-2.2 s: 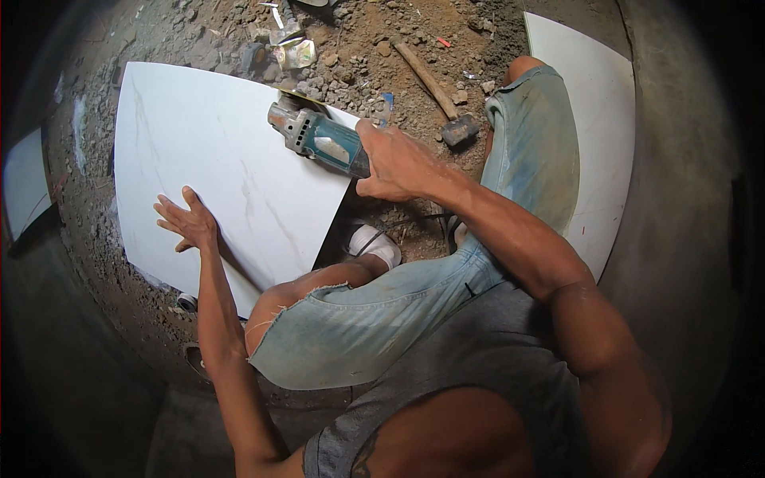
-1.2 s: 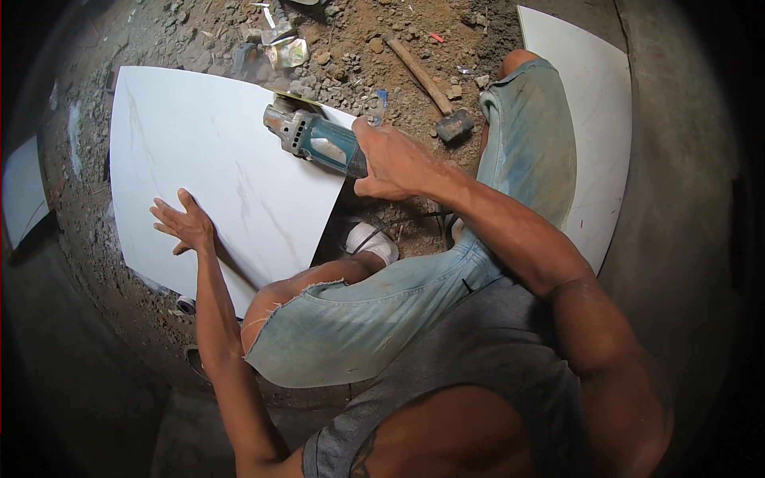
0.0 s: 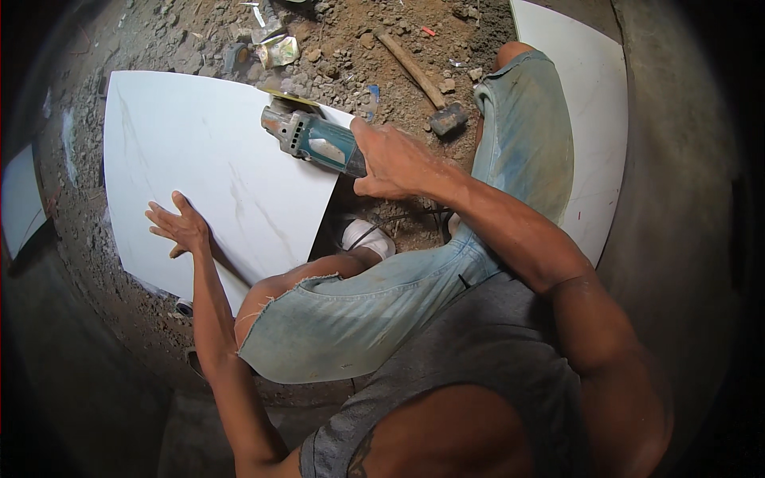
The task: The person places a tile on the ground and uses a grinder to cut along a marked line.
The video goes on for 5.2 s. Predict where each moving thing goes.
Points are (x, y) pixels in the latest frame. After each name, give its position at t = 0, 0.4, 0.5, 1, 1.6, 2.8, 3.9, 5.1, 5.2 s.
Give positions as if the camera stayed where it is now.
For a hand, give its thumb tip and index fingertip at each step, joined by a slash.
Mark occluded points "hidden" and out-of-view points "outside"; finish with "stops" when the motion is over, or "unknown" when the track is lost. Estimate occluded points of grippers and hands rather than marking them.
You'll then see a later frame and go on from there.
teal angle grinder: (314, 137) (317, 140) (322, 140) (302, 126) (288, 51) (254, 50) (259, 149) (274, 142) (274, 142)
right hand: (366, 175)/(371, 139) (369, 177)/(374, 143) (372, 179)/(377, 145) (347, 163)/(350, 121) (303, 104)/(307, 80) (261, 97)/(257, 71) (313, 185)/(316, 146) (322, 176)/(328, 141) (323, 176)/(328, 141)

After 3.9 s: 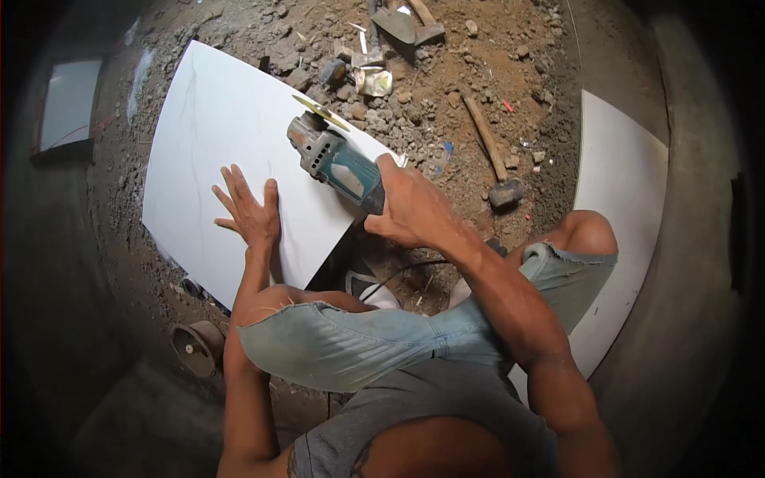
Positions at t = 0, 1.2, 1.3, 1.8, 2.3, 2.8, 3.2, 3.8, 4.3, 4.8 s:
teal angle grinder: (338, 164) (353, 163) (352, 163) (354, 165) (358, 166) (360, 169) (362, 169) (366, 171) (367, 172) (373, 174)
right hand: (377, 215)/(390, 181) (387, 210)/(401, 180) (388, 210)/(402, 180) (388, 215)/(404, 182) (390, 218)/(407, 184) (396, 217)/(411, 184) (398, 217)/(412, 182) (402, 221)/(415, 185) stops

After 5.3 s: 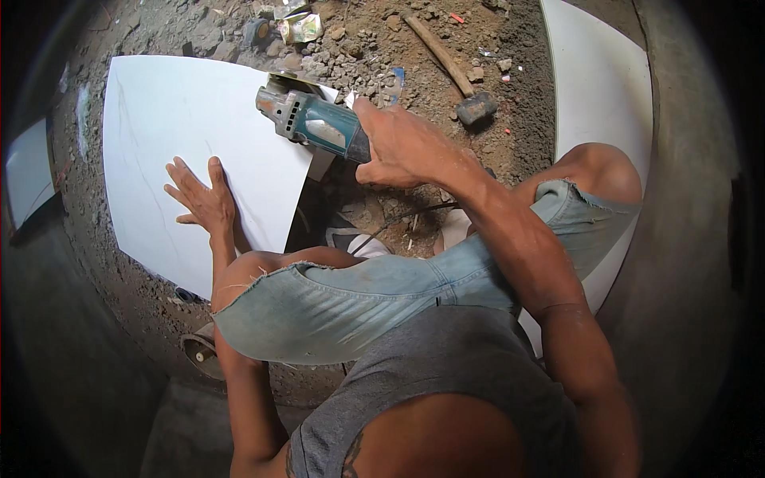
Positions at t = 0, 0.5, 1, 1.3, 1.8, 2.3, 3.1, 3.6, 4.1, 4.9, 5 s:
teal angle grinder: (314, 122) (316, 122) (317, 124) (319, 125) (322, 126) (326, 128) (329, 128) (336, 130) (328, 124) (139, 71) (127, 75)
right hand: (370, 165)/(374, 126) (370, 164)/(374, 125) (371, 166)/(378, 126) (374, 167)/(381, 126) (373, 172)/(381, 130) (381, 172)/(383, 124) (384, 171)/(387, 127) (387, 174)/(394, 131) (375, 173)/(384, 127) (162, 94)/(177, 54) (147, 95)/(158, 55)

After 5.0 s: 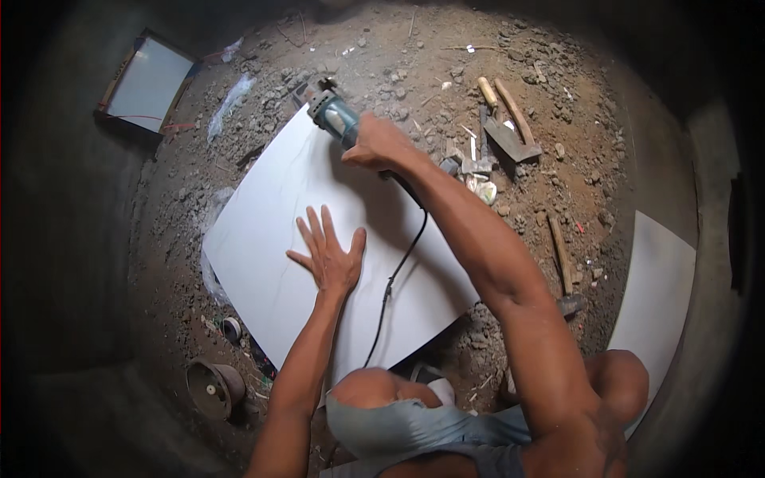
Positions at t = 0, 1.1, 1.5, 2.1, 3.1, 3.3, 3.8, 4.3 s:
teal angle grinder: (338, 119) (312, 109) (315, 112) (324, 115) (337, 126) (341, 129) (345, 135) (353, 141)
left hand: (362, 229)/(321, 208) (355, 247)/(317, 223) (356, 247)/(318, 222) (361, 247)/(321, 221) unknown
right hand: (349, 156)/(370, 127) (324, 134)/(338, 118) (326, 137)/(339, 126) (336, 144)/(347, 136) (353, 160)/(364, 149) (356, 163)/(367, 152) (362, 173)/(375, 156) (369, 180)/(383, 161)

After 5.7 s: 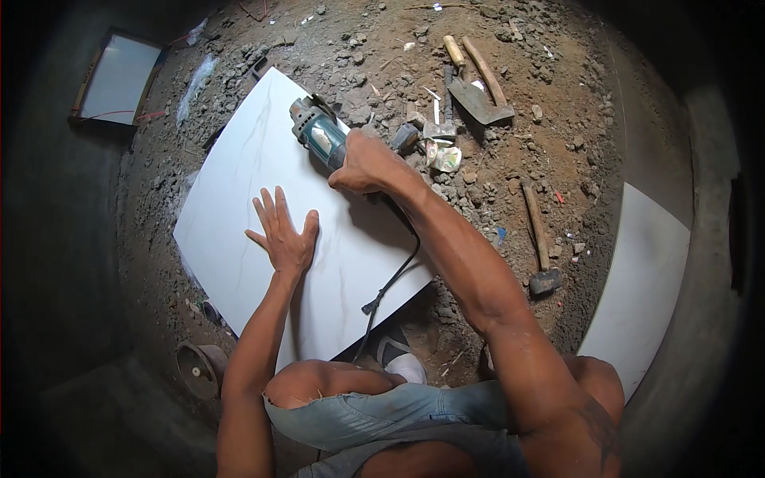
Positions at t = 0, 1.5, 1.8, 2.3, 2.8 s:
teal angle grinder: (322, 136) (376, 181) (318, 169) (262, 184) (268, 187)
right hand: (342, 179)/(360, 150) (391, 221)/(409, 180) (326, 216)/(350, 181) (267, 224)/(294, 187) (279, 222)/(292, 188)

